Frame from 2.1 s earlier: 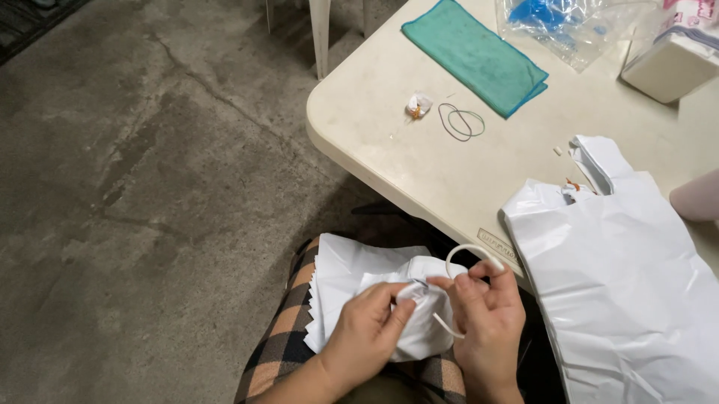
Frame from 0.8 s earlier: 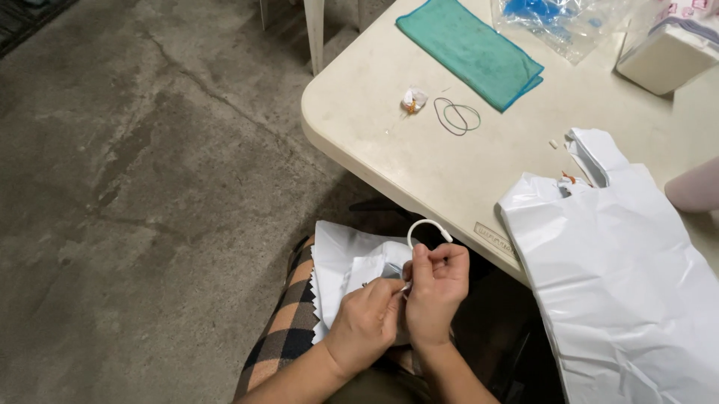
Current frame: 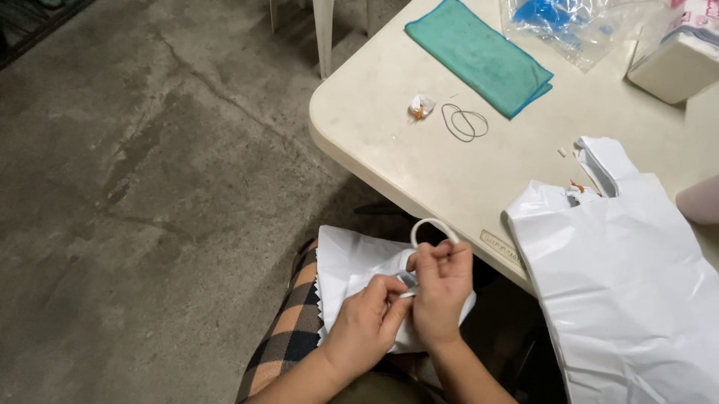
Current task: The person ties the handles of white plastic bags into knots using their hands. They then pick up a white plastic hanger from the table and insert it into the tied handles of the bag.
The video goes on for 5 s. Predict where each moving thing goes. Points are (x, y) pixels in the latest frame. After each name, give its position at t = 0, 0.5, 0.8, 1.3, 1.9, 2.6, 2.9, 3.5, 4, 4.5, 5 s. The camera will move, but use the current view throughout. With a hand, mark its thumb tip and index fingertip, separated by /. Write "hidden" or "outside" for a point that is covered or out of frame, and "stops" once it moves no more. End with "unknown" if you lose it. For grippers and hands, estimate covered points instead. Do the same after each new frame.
bundle of white plastic bags: (374, 275) (379, 271) (378, 275) (383, 277) (383, 279) (378, 282) (376, 281) (397, 284) (384, 276) stops
white plastic S-hook: (424, 257) (464, 292) (466, 300) (474, 308) (454, 303) (436, 285) (433, 279) (640, 265) (628, 249) stops
left hand: (407, 304)/(402, 294) (404, 306)/(404, 306) (411, 316)/(413, 319) (416, 324)/(420, 322) (420, 338)/(427, 331) (407, 300)/(407, 301) (409, 307)/(409, 303) (405, 298)/(405, 295) (408, 319)/(406, 325) (405, 326)/(402, 323) (404, 325)/(402, 322)
right hand: (424, 249)/(439, 259) (468, 292)/(472, 290) (483, 295)/(458, 310) (467, 310)/(463, 331) (448, 312)/(444, 314) (430, 272)/(428, 292) (427, 268)/(427, 285) (636, 249)/(643, 262) (429, 319)/(411, 311) (423, 308)/(415, 308) (421, 326)/(414, 320)

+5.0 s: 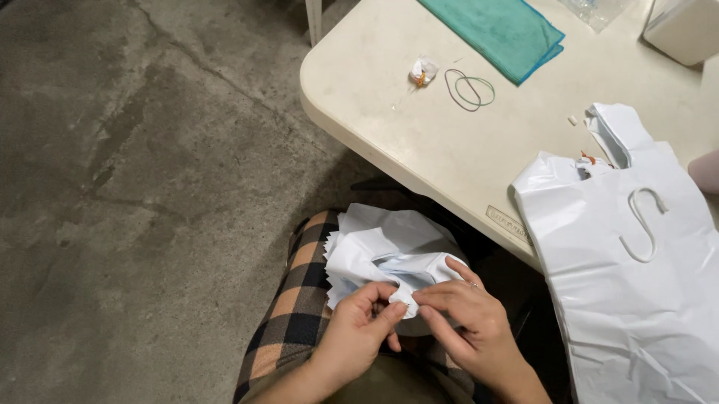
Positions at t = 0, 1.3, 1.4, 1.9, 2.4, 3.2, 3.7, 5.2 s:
bundle of white plastic bags: (389, 256) (391, 259) (393, 259) (392, 261) (393, 266) (407, 262) (406, 275) (388, 264)
white plastic S-hook: (644, 224) (644, 224) (644, 224) (644, 224) (644, 224) (644, 224) (644, 224) (395, 282)
left hand: (404, 306)/(402, 303) (413, 311)/(404, 315) (411, 311)/(406, 312) (404, 304)/(404, 304) (412, 297)/(409, 299) (416, 316)/(405, 311) (404, 314)/(402, 323) (396, 318)/(384, 331)
right hand: (423, 310)/(415, 303) (420, 308)/(418, 317) (419, 308)/(416, 316) (416, 323)/(412, 306) (421, 310)/(433, 324) (421, 309)/(418, 301) (645, 244)/(680, 241) (406, 284)/(413, 290)

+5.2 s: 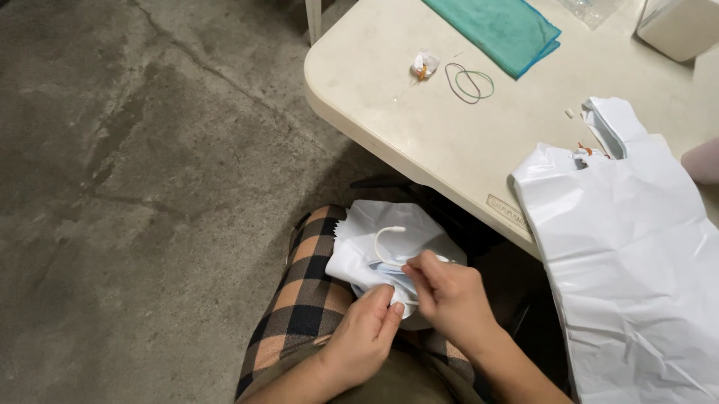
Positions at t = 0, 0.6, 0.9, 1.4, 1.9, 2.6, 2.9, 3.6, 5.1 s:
bundle of white plastic bags: (391, 252) (387, 252) (373, 252) (363, 251) (358, 253) (356, 255) stops
white plastic S-hook: (400, 265) (360, 281) (327, 272) (288, 293) (278, 304) (297, 283) (299, 284) (278, 300) (252, 323)
left hand: (400, 305)/(388, 318) (373, 308)/(370, 315) (332, 313)/(326, 311) (290, 325)/(289, 336) (296, 328)/(295, 335) (290, 324)/(293, 340) (291, 325)/(293, 342) (288, 327)/(287, 345) (281, 333)/(288, 336)
right hand: (409, 271)/(416, 277) (371, 283)/(376, 284) (332, 279)/(338, 283) (294, 294)/(311, 296) (284, 302)/(304, 304) (298, 280)/(323, 294) (297, 281)/(322, 295) (281, 295)/(311, 305) (258, 319)/(283, 320)

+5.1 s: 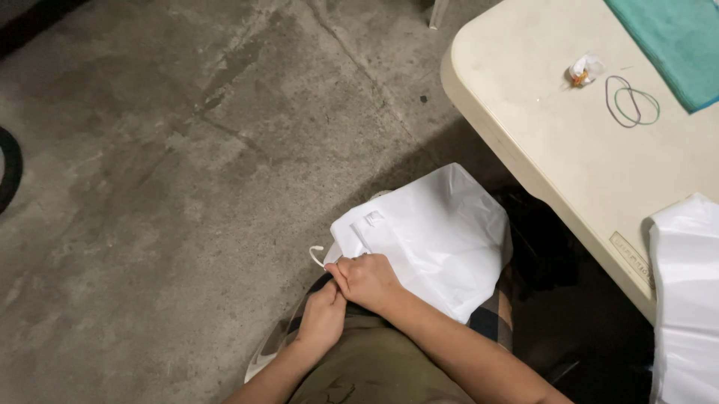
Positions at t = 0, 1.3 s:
bundle of white plastic bags: (427, 239) (480, 276)
white plastic S-hook: (328, 268) outside
left hand: (341, 287)/(345, 293) (451, 256)/(447, 256)
right hand: (328, 267)/(348, 277) outside

